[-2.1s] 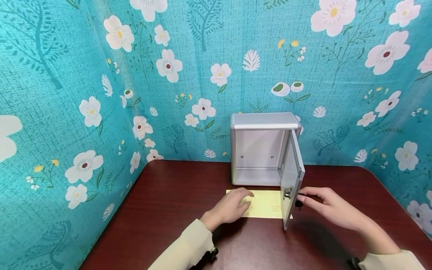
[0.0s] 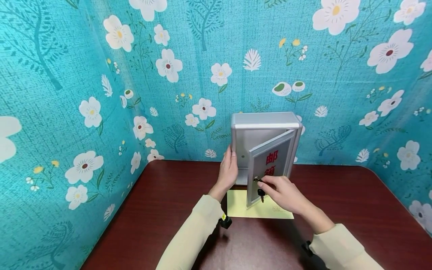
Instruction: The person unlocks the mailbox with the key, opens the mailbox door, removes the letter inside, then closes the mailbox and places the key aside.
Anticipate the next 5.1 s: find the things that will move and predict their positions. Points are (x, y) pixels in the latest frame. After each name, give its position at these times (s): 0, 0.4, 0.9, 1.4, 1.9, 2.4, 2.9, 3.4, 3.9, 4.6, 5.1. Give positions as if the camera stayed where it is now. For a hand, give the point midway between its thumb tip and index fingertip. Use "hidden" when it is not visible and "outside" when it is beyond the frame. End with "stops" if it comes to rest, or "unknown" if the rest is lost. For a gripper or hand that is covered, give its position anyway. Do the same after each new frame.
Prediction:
silver mailbox door with red characters: (271, 167) (267, 164) (265, 162) (264, 160) stops
bunch of black-headed keys: (261, 189) (254, 184) (250, 177) (248, 172) (247, 168) (246, 164) (246, 163) stops
right hand: (263, 187) (258, 183) (252, 177) (249, 173) (249, 171) (247, 168) (248, 168) (251, 169) (254, 167) (251, 163) (251, 164)

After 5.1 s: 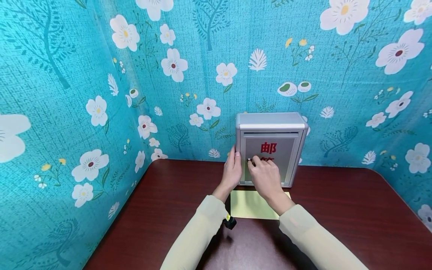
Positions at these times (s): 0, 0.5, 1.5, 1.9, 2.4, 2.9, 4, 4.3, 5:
bunch of black-headed keys: (253, 163) (254, 163) (255, 163) (254, 163) (255, 164) (267, 167) (300, 189) (301, 194) (299, 200)
right hand: (256, 164) (256, 164) (256, 164) (256, 165) (258, 166) (271, 170) (304, 191) (307, 196) (305, 203)

